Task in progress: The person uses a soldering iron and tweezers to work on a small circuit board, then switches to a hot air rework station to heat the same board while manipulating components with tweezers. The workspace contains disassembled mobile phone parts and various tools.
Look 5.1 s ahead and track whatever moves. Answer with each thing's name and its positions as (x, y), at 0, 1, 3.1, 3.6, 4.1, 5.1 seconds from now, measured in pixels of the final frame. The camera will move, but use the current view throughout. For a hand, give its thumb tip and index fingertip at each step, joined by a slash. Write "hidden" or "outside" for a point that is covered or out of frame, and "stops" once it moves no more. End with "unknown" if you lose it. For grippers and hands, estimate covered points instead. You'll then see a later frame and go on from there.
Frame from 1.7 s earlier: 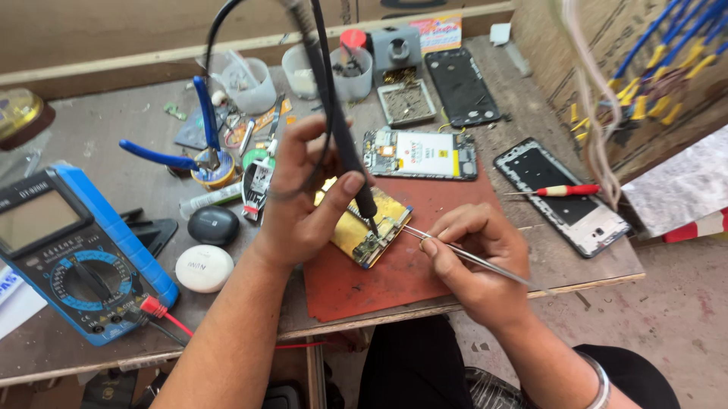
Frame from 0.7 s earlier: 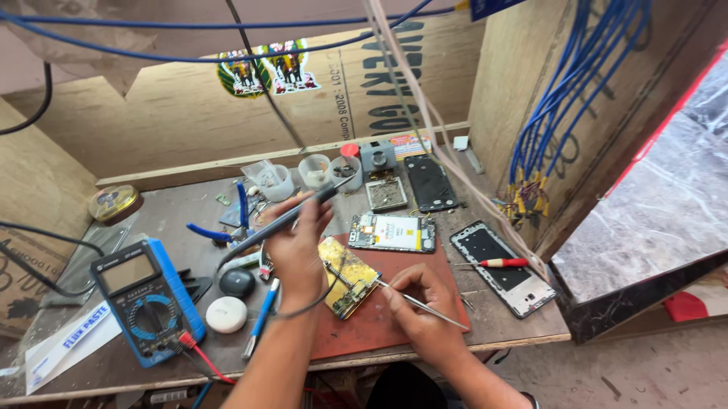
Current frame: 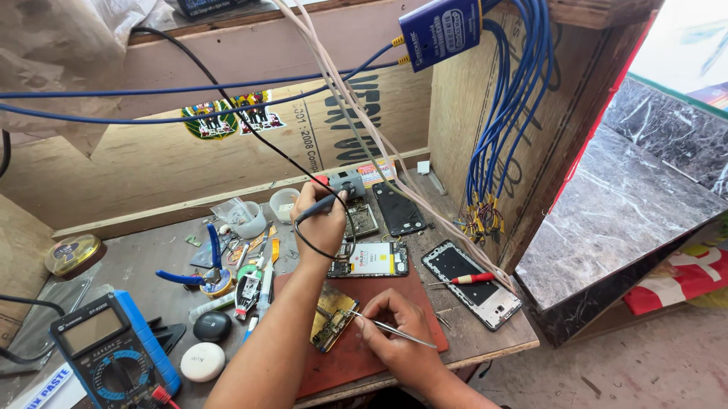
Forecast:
soldering iron: (322, 206) (346, 185) (342, 202) stops
metal tweezers: (395, 331) (390, 332) hidden hidden hidden (625, 404)
left hand: (342, 193)/(330, 197) (346, 198)/(348, 182) unknown

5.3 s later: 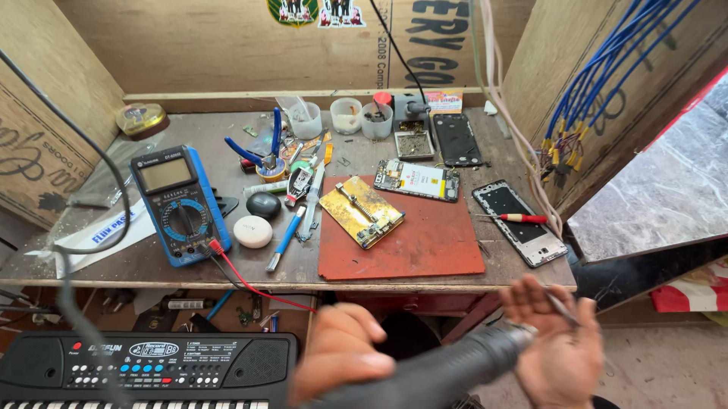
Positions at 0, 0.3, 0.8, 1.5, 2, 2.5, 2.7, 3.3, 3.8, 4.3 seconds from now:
metal tweezers: (562, 308) (483, 284) (450, 217) (430, 210) (430, 213) (430, 213) (431, 213) (429, 213) (437, 213) (423, 216)
black hot air gun: (421, 378) (216, 277) (287, 95) (336, 102) (337, 108) stops
left hand: (378, 394)/(371, 360) (207, 276)/(218, 226) (283, 114)/(259, 71) (334, 115)/(315, 71) (335, 117)/(315, 74) (333, 117)/(305, 72) (332, 117)/(307, 68) (331, 117)/(308, 72) stops
right hand: (597, 304)/(554, 293) (488, 261)/(459, 257) (431, 195)/(416, 194) (412, 189)/(405, 191) (412, 193)/(405, 193) (412, 193)/(404, 193) (413, 193)/(405, 193) (412, 193)/(404, 193) (420, 193)/(427, 185) (400, 210)/(402, 200)

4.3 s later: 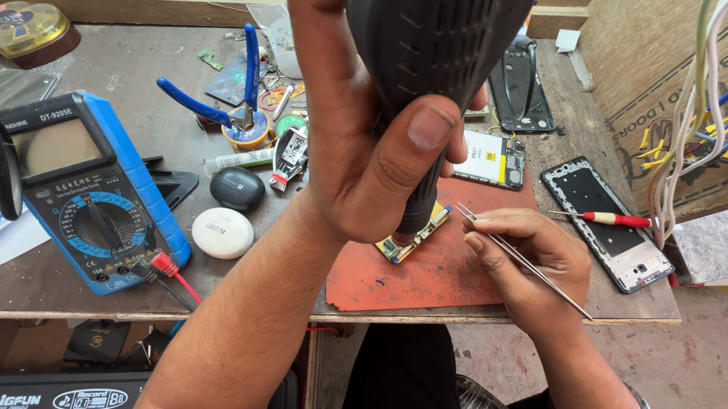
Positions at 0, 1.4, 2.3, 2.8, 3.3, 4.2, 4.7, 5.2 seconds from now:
metal tweezers: (523, 260) (517, 261) (513, 263) (513, 264) (505, 276) (479, 297) (478, 298) (470, 297)
black hot air gun: (424, 76) (429, 82) (429, 83) (428, 84) (424, 83) (436, 69) stops
right hand: (478, 241)/(483, 225) (478, 240)/(489, 225) (474, 245)/(483, 228) (471, 244)/(481, 230) (464, 263)/(470, 250) (439, 284)/(445, 272) (442, 286)/(443, 271) (434, 282)/(438, 265)

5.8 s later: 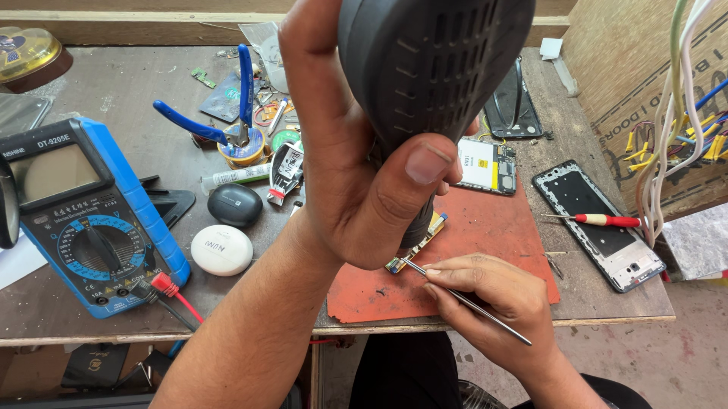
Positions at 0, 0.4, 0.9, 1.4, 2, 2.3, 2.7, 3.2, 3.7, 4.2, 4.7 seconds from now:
left hand: (436, 139)/outside (435, 142)/outside (435, 143)/(349, 2) (434, 143)/(348, 0) (442, 150)/(351, 16) (446, 143)/outside (452, 140)/outside (453, 145)/(361, 1) (452, 149)/outside (452, 150)/(362, 7) (451, 147)/(360, 9)

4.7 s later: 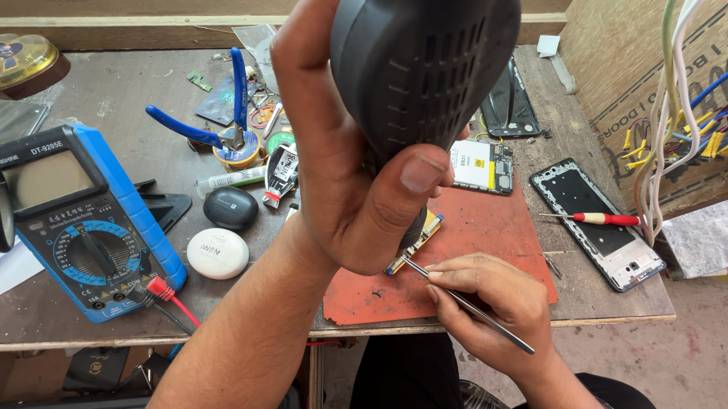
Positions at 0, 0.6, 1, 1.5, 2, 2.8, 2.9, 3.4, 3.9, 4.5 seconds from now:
left hand: (431, 147)/(339, 10) (435, 139)/outside (433, 147)/outside (426, 146)/outside (435, 143)/outside (432, 137)/outside (435, 142)/outside (427, 145)/outside (434, 136)/outside (432, 146)/outside

